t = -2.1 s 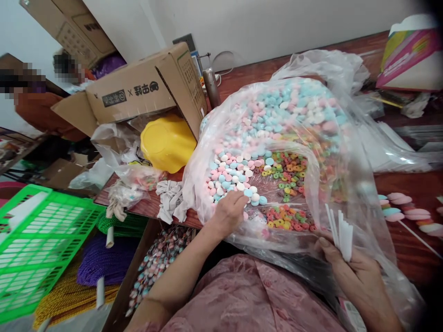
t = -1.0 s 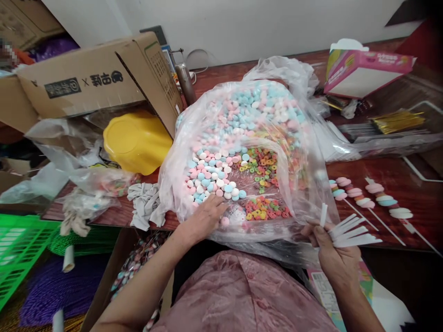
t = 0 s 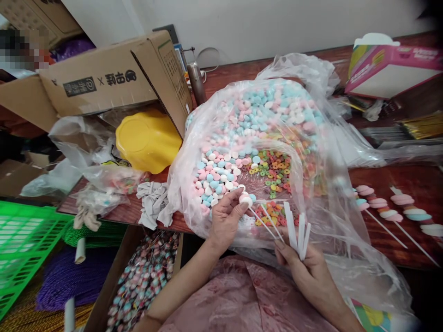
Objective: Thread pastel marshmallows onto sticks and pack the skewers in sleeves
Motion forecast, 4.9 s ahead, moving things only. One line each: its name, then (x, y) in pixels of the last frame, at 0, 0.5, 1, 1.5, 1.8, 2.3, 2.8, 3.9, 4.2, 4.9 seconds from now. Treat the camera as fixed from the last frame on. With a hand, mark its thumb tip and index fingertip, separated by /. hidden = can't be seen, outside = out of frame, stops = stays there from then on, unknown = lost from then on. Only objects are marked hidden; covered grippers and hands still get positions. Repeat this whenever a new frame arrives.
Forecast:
bundle of white sticks: (299, 235) (301, 236) (296, 233) (319, 220) (343, 219) (306, 224) (290, 224) (290, 231) (293, 233) (299, 228)
white skewer stick: (264, 224) (268, 223) (271, 224) (286, 207) (309, 213) (282, 214) (268, 214) (270, 222) (272, 223) (271, 217)
pink and white marshmallow: (246, 200) (250, 202) (261, 202) (290, 208) (307, 208) (282, 213) (268, 214) (270, 223) (271, 224) (278, 226)
yellow gummy ring: hidden hidden hidden hidden hidden (263, 187) (250, 192) (256, 204) (253, 206) (274, 221)
left hand: (248, 202)/(244, 190) (254, 207)/(251, 197) (262, 209)/(267, 201) (284, 210)/(292, 205) (259, 171)/(257, 174) (265, 189)/(265, 183) (254, 196)/(249, 191) (261, 211)/(261, 208) (254, 206)/(248, 201) (287, 230)/(275, 201)
right hand: (277, 241)/(273, 243) (283, 243)/(278, 244) (278, 240)/(271, 236) (296, 224)/(292, 230) (312, 221)/(308, 229) (294, 229)/(288, 232) (284, 229)/(277, 232) (283, 237)/(278, 240) (285, 238)/(280, 243) (282, 234)/(279, 238)

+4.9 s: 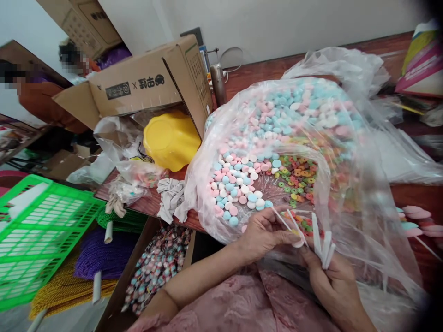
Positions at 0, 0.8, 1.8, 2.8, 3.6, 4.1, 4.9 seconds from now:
bundle of white sticks: (323, 245) hidden (315, 250) (306, 252) (329, 255) (349, 255) (381, 254)
white skewer stick: (289, 229) hidden (283, 232) (281, 234) (293, 237) (308, 228) (342, 237)
pink and white marshmallow: (297, 240) hidden (289, 239) (284, 239) (296, 240) (315, 240) (344, 242)
yellow gummy ring: (293, 234) hidden (284, 232) (279, 230) (291, 231) (312, 232) (341, 234)
pink and blue marshmallow: hidden hidden (263, 202) (267, 207) (283, 212) (315, 230) (336, 225)
left hand: (309, 247)/(296, 212) (232, 183)/(238, 183) (269, 212)/(260, 198) (268, 216)/(273, 215) (283, 214)/(286, 206) (322, 232)/(332, 229) (288, 186)/(289, 191)

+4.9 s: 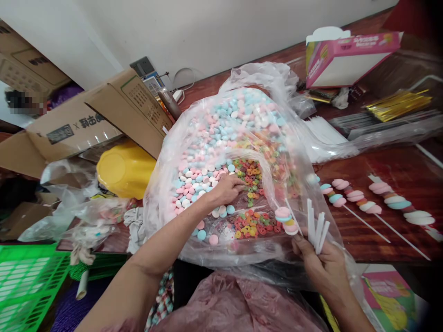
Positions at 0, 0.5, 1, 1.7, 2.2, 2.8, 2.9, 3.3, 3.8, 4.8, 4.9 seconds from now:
bundle of white sticks: (317, 231) (305, 236) (264, 245) (265, 246) (273, 251) (306, 234) (296, 235) (293, 238) (288, 247) (260, 255) (264, 251)
white skewer stick: (289, 224) (280, 228) (248, 237) (242, 239) (247, 240) (273, 220) (264, 222) (262, 224) (257, 230) (241, 238) (242, 234)
pink and white marshmallow: (291, 228) (282, 234) (247, 244) (238, 245) (243, 246) (269, 227) (261, 229) (260, 230) (257, 235) (240, 244) (242, 241)
yellow gummy ring: (288, 221) (280, 227) (247, 235) (241, 237) (247, 239) (272, 220) (263, 222) (262, 224) (257, 230) (241, 236) (243, 234)
pink and blue marshmallow: (283, 214) (275, 219) (242, 229) (236, 231) (243, 235) (268, 213) (259, 217) (257, 218) (251, 224) (235, 231) (236, 228)
green gummy ring: hidden hidden (221, 216) (222, 228) (226, 235) (263, 206) (254, 210) (251, 212) (246, 217) (230, 225) (229, 224)
left hand: (243, 187)/(246, 192) (246, 196)/(251, 197) (221, 221)/(217, 210) (219, 230)/(221, 215) (228, 236)/(235, 234) (194, 204)/(202, 198) (193, 202)/(201, 200) (204, 204)/(209, 205) (204, 204)/(210, 201) (219, 221)/(213, 210) (218, 221)/(214, 215)
right hand: (295, 238)/(293, 243) (289, 242)/(288, 251) (263, 254)/(255, 255) (249, 250)/(243, 250) (258, 257)/(256, 261) (278, 241)/(276, 242) (274, 243)/(271, 243) (273, 245)/(269, 248) (269, 250)/(267, 254) (264, 259)/(249, 257) (264, 258)/(252, 256)

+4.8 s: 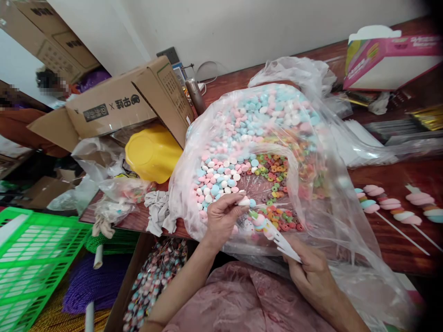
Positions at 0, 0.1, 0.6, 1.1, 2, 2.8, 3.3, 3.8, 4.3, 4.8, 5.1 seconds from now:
bundle of white sticks: (287, 247) (291, 244) (299, 231) (290, 238) hidden (348, 240) (328, 235) (331, 240) (296, 235) (295, 243) (302, 245)
white skewer stick: (266, 229) (267, 226) (265, 218) (263, 223) hidden hidden hidden (435, 232) stops
white skewer stick: hidden hidden hidden hidden hidden (321, 221) (305, 219) (308, 223) (269, 222) (268, 225) (277, 227)
pink and white marshmallow: (270, 232) (271, 230) (267, 222) (264, 225) hidden hidden (427, 225) stops
yellow gummy ring: (266, 228) (267, 226) (265, 217) (264, 222) hidden hidden hidden hidden hidden hidden hidden
pink and blue marshmallow: (260, 222) (260, 220) (259, 212) (259, 215) hidden hidden hidden hidden (416, 212) stops
green gummy ring: (254, 216) (253, 214) (255, 207) (256, 210) hidden hidden hidden hidden hidden (408, 203) (408, 203)
pale pink marshmallow: (243, 201) (245, 203) (250, 200) (255, 204) hidden hidden (400, 195) stops
pink and white marshmallow: hidden hidden hidden hidden hidden hidden hidden hidden (249, 200) (251, 206) (263, 208)
left hand: (249, 209)/(243, 198) (247, 209)/(245, 202) (244, 208)/(246, 196) (247, 207)/(250, 197) (254, 224)/(260, 227) (226, 206)/(228, 205) (228, 218)/(231, 214) (229, 200)/(231, 202) (253, 206)/(249, 195) (250, 211)/(258, 206) (264, 214)/(269, 205)
right hand: (290, 252)/(275, 248) (289, 251)/(277, 247) (279, 236)/(274, 242) (279, 241)/(278, 254) unknown

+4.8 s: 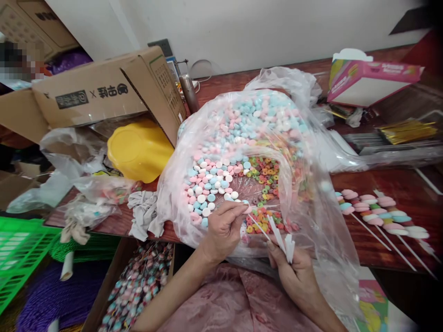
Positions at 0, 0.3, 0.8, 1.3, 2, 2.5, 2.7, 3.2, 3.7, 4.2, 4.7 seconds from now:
bundle of white sticks: (285, 244) (292, 247) (299, 244) (323, 239) (301, 241) (286, 236) (284, 237) (306, 235) (302, 241) (297, 246) (274, 242)
white skewer stick: (260, 227) (268, 229) (277, 220) (296, 222) (276, 224) (266, 223) (268, 226) (284, 222) (279, 228) (275, 231) (252, 228)
pink and white marshmallow: (246, 208) (257, 211) (282, 232) (296, 219) (276, 224) (265, 222) (268, 226) (285, 222) (280, 228) (275, 231) (253, 228)
green gummy ring: hidden hidden hidden hidden (264, 203) (257, 214) (266, 215) (281, 218) (276, 223) (271, 227) (249, 224)
left hand: (244, 214)/(253, 208) (258, 217)/(263, 208) (276, 236)/(294, 226) (260, 206)/(260, 204) (266, 207)/(262, 200) (260, 216)/(260, 213) (262, 221)/(266, 223) (201, 201)/(205, 201) (213, 200)/(214, 205) (214, 206)/(223, 201) (239, 212)/(234, 200)
right hand: (268, 247)/(271, 264) (276, 248)/(279, 265) (283, 244)/(283, 261) (303, 241)/(297, 250) (285, 244)/(288, 260) (272, 243)/(275, 257) (268, 245)/(274, 258) (287, 242)/(285, 242) (285, 249)/(289, 261) (283, 246)/(288, 265) (261, 246)/(263, 258)

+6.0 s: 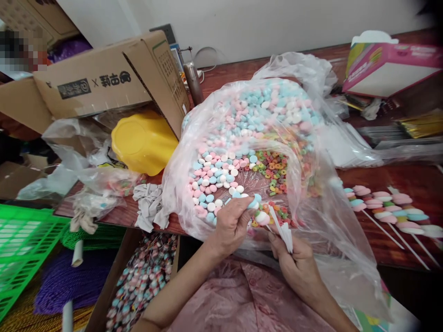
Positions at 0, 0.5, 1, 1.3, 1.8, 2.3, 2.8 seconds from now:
bundle of white sticks: (284, 234) (328, 223) (318, 229) (303, 221) (305, 223) (304, 225) (286, 221)
white skewer stick: (264, 220) (302, 213) (298, 218) (285, 212) (288, 216) (285, 216) (272, 213)
pink and white marshmallow: (262, 218) (302, 214) (299, 219) (287, 213) (289, 216) (286, 217) (272, 213)
green gummy ring: (258, 212) (300, 208) (295, 214) (283, 208) (285, 211) (282, 212) (268, 209)
blue and white marshmallow: (253, 203) (296, 201) (289, 207) (278, 201) (279, 204) (276, 205) (263, 203)
green gummy ring: hidden hidden hidden hidden hidden (260, 187) (260, 196)
left hand: (254, 213)/(258, 200) (270, 199)/(278, 180) (270, 188)/(274, 187) (256, 185)/(263, 182) (255, 193)/(263, 198) (261, 191)/(263, 177) (261, 199)/(258, 182)
right hand: (269, 239)/(262, 238) (304, 226)/(298, 228) (303, 233)/(296, 238) (293, 225)/(286, 230) (295, 229)/(287, 228) (292, 228)/(287, 236) (278, 226)/(278, 237)

